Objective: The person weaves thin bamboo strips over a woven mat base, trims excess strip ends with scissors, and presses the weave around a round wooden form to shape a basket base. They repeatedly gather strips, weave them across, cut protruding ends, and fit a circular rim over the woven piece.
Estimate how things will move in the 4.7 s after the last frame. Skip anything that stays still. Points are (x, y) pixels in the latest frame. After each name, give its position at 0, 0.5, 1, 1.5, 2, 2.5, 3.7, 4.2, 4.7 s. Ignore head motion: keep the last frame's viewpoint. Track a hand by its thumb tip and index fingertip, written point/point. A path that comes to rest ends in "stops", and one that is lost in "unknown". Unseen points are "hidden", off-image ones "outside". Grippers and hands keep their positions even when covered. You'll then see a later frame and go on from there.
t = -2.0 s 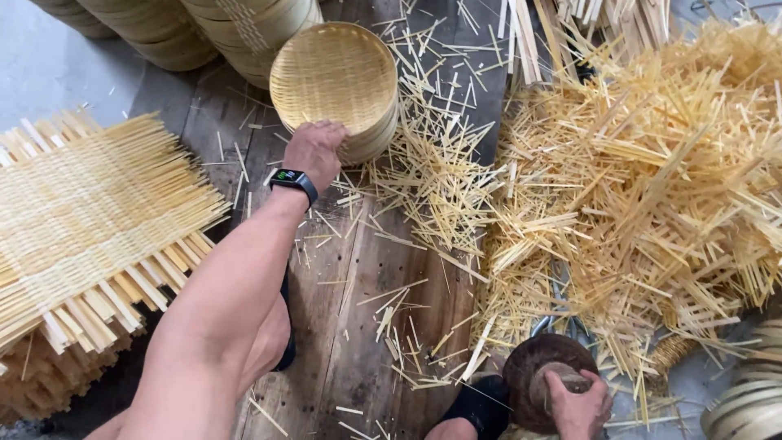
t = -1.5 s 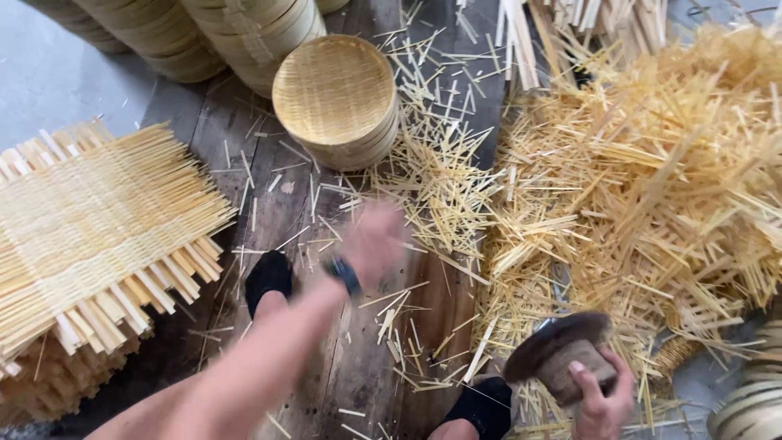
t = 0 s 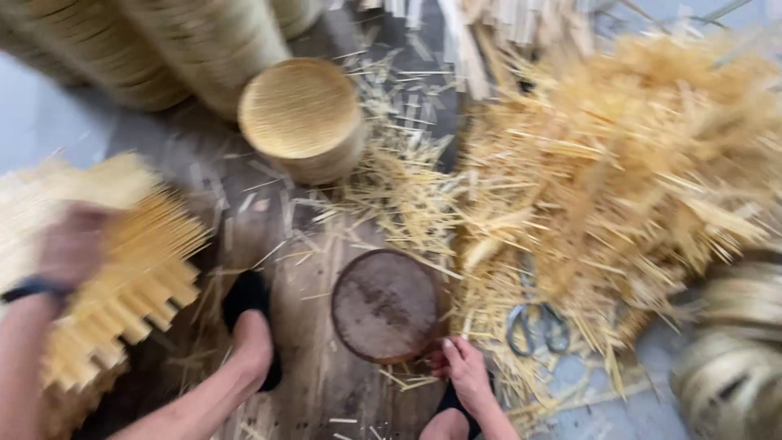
woven bamboo mat (basket base): (73, 238) (273, 278) (373, 297) (372, 303) (372, 302) (371, 302) (383, 305) stops
long green bamboo strips: hidden (705, 117) (705, 117) (705, 117) (705, 117) (705, 117) (705, 117) (712, 114) (747, 101)
right hand: (444, 341)/(437, 341) (483, 335)/(457, 334) (458, 334)/(457, 319) (412, 341)/(440, 309) (408, 347)/(438, 316) (594, 211)/(582, 224) (634, 161)/(623, 180) (676, 154)/(654, 153) (714, 139)/(685, 143)

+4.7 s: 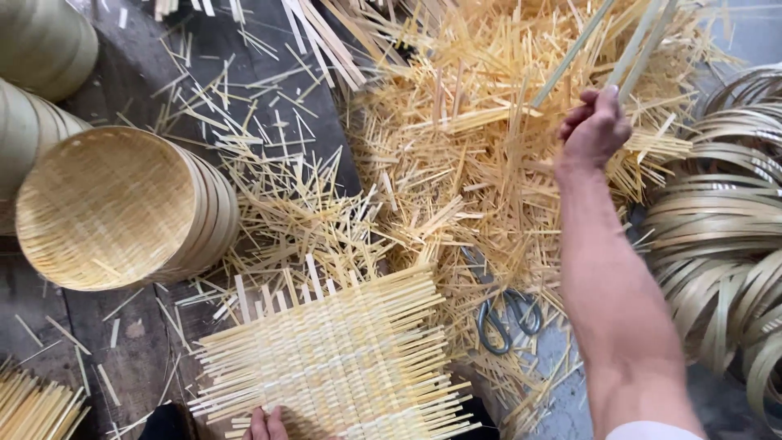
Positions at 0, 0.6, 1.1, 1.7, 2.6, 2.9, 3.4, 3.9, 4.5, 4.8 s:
woven bamboo mat (basket base): (328, 364) (328, 364) (318, 349) (312, 359) (302, 374) (297, 375) (295, 383) (309, 378) stops
left hand: (324, 430)/(275, 406) (321, 433)/(258, 402) (311, 428)/(250, 399) (313, 439)/(236, 406) (310, 436)/(271, 393) outside/(326, 382) (319, 438)/(330, 385) outside/(333, 379) outside/(322, 380) (339, 436)/(326, 369)
right hand: (609, 86)/(581, 97) (447, 258)/(447, 256) (350, 389)/(374, 351) (351, 389)/(374, 354) (349, 390)/(374, 352) (345, 391)/(369, 353) (314, 370)/(303, 304) (680, 317)/(701, 291) (698, 399)/(726, 408) (655, 431)/(677, 428)

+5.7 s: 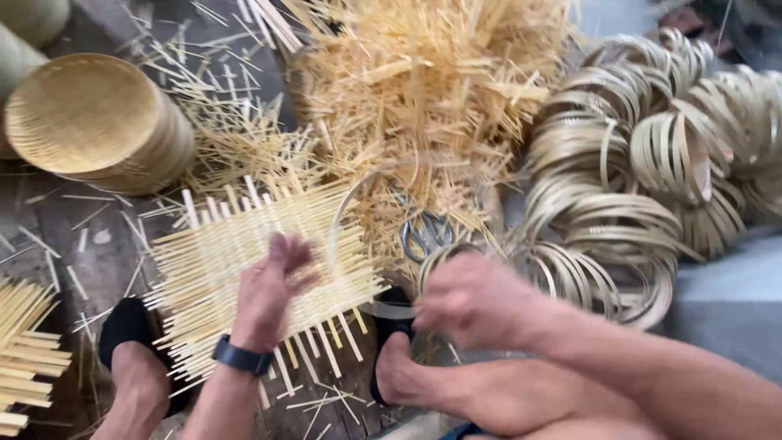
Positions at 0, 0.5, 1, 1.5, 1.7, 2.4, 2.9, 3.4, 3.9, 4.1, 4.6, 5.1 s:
woven bamboo mat (basket base): (263, 279) (263, 279) (263, 279) (263, 279) (263, 279) (263, 279) (263, 279) (263, 279) (269, 264) (262, 267) (274, 288) (271, 285)
bamboo rim hoop: (409, 238) (347, 300) (302, 308) (262, 278) (267, 272) (276, 283) (273, 274) (277, 287) (275, 275) (270, 284) stops
left hand: (287, 251)/(293, 243) (252, 254)/(273, 262) (217, 254)/(226, 279) (165, 259)/(183, 271) (191, 280)/(189, 277) (219, 292)/(209, 282) (219, 292)/(210, 291) (217, 299)/(209, 297) (242, 239)/(248, 233) (239, 237)/(243, 231) (249, 232)/(243, 253) (252, 245)/(238, 243)
right hand: (427, 321)/(432, 312) (339, 263)/(341, 202) (349, 219)/(340, 251) (326, 235)/(326, 231) (322, 242)/(326, 237) (325, 251)/(328, 246) (326, 248)/(330, 240) (326, 256)/(331, 247) (253, 339)/(236, 299) (259, 323)/(242, 291) (264, 228)/(275, 239) (305, 218)/(307, 226)

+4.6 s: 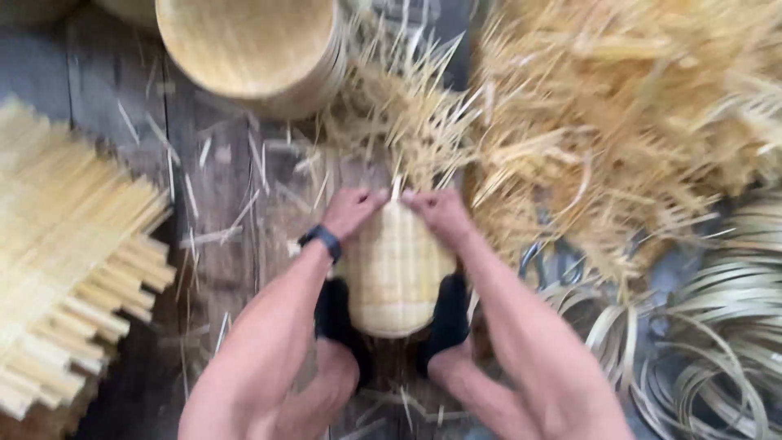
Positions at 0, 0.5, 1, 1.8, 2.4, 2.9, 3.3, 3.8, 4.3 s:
round dark wooden form: hidden hidden (402, 240) (419, 273) (434, 256) (437, 269) (440, 263) (449, 276) (445, 272)
woven bamboo mat (basket base): (393, 266) (396, 269) (409, 270) (421, 288) (443, 269) (446, 283) (447, 274) (462, 285) (460, 277)
bamboo rim hoop: (393, 269) (393, 265) (409, 258) hidden hidden (431, 271) (431, 265) (441, 275) (443, 271)
metal scissors: (550, 257) (550, 257) (550, 257) (550, 257) (542, 261) (546, 317) (500, 249) (516, 252) (516, 258)
thin bamboo hoop: hidden hidden (579, 354) (579, 350) (625, 320) (669, 291) stops
left hand: (383, 196)/(368, 213) (388, 217)/(371, 204) (396, 299)/(409, 288) (442, 285)/(419, 234) (462, 285)/(434, 232) (431, 307)/(465, 260) (451, 292)/(439, 235) (439, 308)/(461, 252) (467, 291)/(435, 239)
right hand: (405, 200)/(409, 214) (452, 206)/(446, 212) (552, 261)/(564, 235) (535, 337)/(543, 314) (533, 279)/(553, 265) (534, 326)/(550, 322) (507, 269)/(523, 248) (519, 256)/(535, 249) (517, 267)/(537, 246)

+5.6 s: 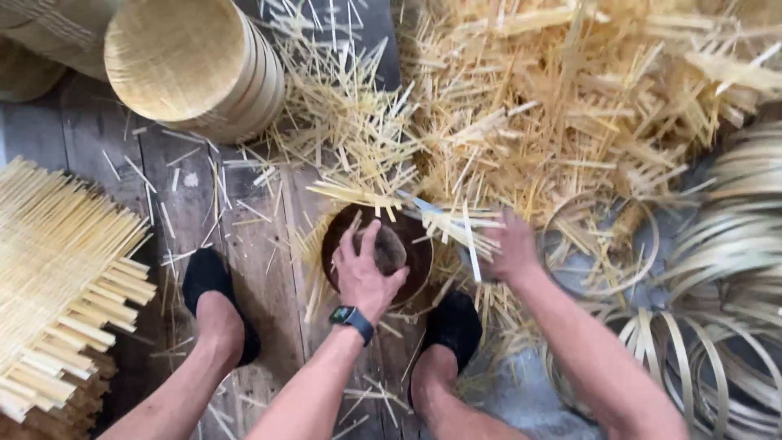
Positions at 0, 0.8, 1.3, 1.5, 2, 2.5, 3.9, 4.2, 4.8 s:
round dark wooden form: (379, 255) (376, 259) (376, 263) (376, 264) (368, 264) (367, 266) (377, 284) stops
woven bamboo mat (basket base): (376, 257) (374, 259) (375, 263) (375, 264) (367, 264) (366, 266) (377, 286) (377, 286) (375, 278)
bamboo rim hoop: (376, 257) (374, 259) (375, 263) (375, 264) (367, 264) (366, 266) (377, 284) (377, 284) (375, 277)
metal scissors: (446, 220) (454, 231) (454, 235) (452, 236) (460, 245) (447, 231) (514, 192) (488, 204) (488, 204)
trimmed bamboo fringe: (422, 216) (463, 225) (480, 241) (480, 233) (498, 237) (509, 210) hidden hidden hidden
left hand: (404, 275)/(372, 221) (386, 295)/(397, 246) (401, 286)/(390, 231) (399, 292)/(398, 238) (387, 292)/(383, 236) (378, 303)/(394, 250) (362, 241)/(340, 224) (378, 222)/(370, 217) (327, 247)/(321, 248)
right hand: (471, 247)/(480, 223) (465, 247)/(468, 234) (463, 246)/(470, 216) (463, 229)/(467, 227) (460, 234)/(466, 229) (461, 248)/(474, 248) (501, 216)/(530, 198) (423, 259)/(429, 250) (426, 273)/(432, 268)

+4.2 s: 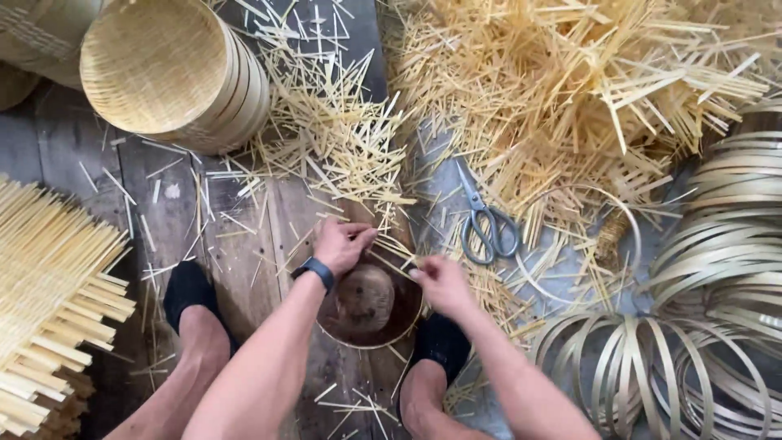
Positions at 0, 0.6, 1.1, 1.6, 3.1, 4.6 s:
round dark wooden form: (369, 297) (368, 289) (371, 276) (359, 274) (467, 278) (365, 258)
woven bamboo mat (basket base): (369, 299) (368, 289) (371, 283) (354, 277) (198, 47) (178, 35)
woven bamboo mat: (37, 293) (37, 293) (37, 293) (37, 293) (37, 293) outside
bamboo rim hoop: (369, 296) (368, 288) (371, 281) (354, 276) (199, 47) (178, 35)
left hand: (372, 231)/(365, 225) (320, 255)/(314, 255) (315, 278)/(326, 279) (316, 304)/(313, 306) (217, 145)/(233, 129) (89, 294)/(103, 288)
right hand: (418, 269)/(425, 259) (422, 282)/(428, 276) (426, 281)/(423, 282) (405, 287)/(426, 264) (507, 292)/(484, 270) (429, 287)/(421, 283)

